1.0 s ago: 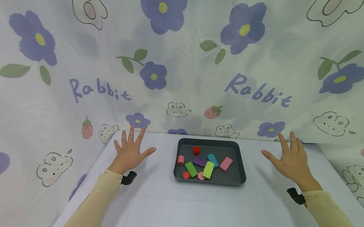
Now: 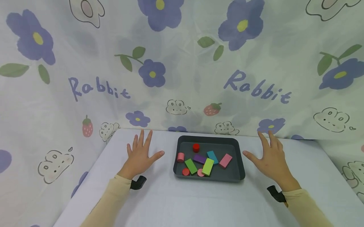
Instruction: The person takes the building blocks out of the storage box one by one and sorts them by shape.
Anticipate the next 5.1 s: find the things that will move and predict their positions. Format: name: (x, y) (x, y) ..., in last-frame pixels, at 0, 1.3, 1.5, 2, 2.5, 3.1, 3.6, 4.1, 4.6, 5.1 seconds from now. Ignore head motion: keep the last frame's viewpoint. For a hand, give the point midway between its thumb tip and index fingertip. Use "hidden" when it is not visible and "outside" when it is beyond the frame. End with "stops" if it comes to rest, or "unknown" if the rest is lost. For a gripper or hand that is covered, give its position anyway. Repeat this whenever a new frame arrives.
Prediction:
lime green rectangular block: (208, 166) (208, 166) (208, 166) (208, 166) (208, 165) (208, 165) (212, 162) (219, 160) (224, 156) (231, 154)
right hand: (247, 143) (207, 156) (203, 159) (199, 164) (199, 165) (200, 166) (204, 162) (210, 160) (216, 156) (223, 154)

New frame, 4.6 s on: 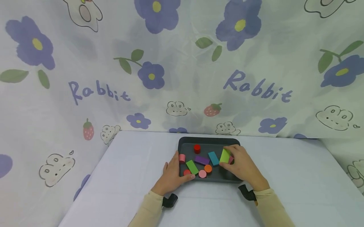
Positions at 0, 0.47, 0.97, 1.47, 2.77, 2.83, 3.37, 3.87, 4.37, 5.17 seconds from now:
lime green rectangular block: (225, 157) (232, 155) (242, 151) (252, 148) stops
right hand: (217, 157) (224, 155) (235, 152) (244, 149) (243, 152) (243, 152) (242, 151) (241, 148) (236, 150) (225, 156)

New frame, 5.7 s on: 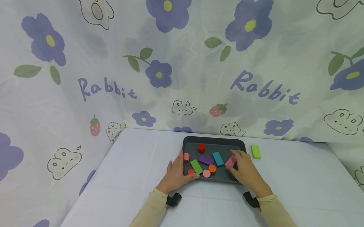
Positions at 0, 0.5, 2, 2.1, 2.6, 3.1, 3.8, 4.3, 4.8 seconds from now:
pink rectangular block: (230, 162) (230, 162) (230, 163) (230, 163) (232, 160) (236, 156) (244, 154) (251, 151) (260, 151)
right hand: (225, 160) (225, 162) (225, 163) (224, 163) (226, 160) (230, 156) (240, 154) (248, 153) (256, 152)

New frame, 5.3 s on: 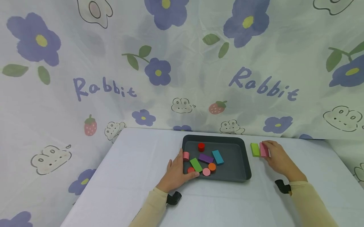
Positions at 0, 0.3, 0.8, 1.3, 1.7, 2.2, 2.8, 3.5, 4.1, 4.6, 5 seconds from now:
right hand: (259, 151) (260, 152) (260, 152) (260, 151) (260, 147) (256, 145) (243, 143) (227, 146) (217, 151) (213, 155) (213, 156)

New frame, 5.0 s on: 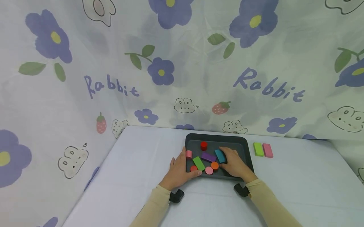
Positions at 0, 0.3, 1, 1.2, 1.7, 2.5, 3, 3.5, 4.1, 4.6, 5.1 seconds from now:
teal rectangular block: (220, 156) (221, 155) (223, 153) (225, 153) (233, 156) (249, 153) (259, 146) (267, 147) (274, 151) (277, 150) (278, 150)
right hand: (215, 157) (215, 157) (217, 154) (219, 154) (227, 156) (243, 152) (254, 147) (261, 148) (268, 152) (272, 151) (273, 152)

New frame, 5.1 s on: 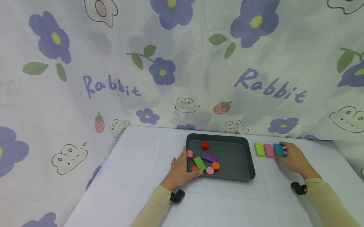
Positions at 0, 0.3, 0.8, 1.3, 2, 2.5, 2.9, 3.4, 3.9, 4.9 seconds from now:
right hand: (274, 152) (273, 152) (274, 153) (274, 151) (261, 146) (247, 145) (235, 148) (220, 151) (212, 155) (207, 153)

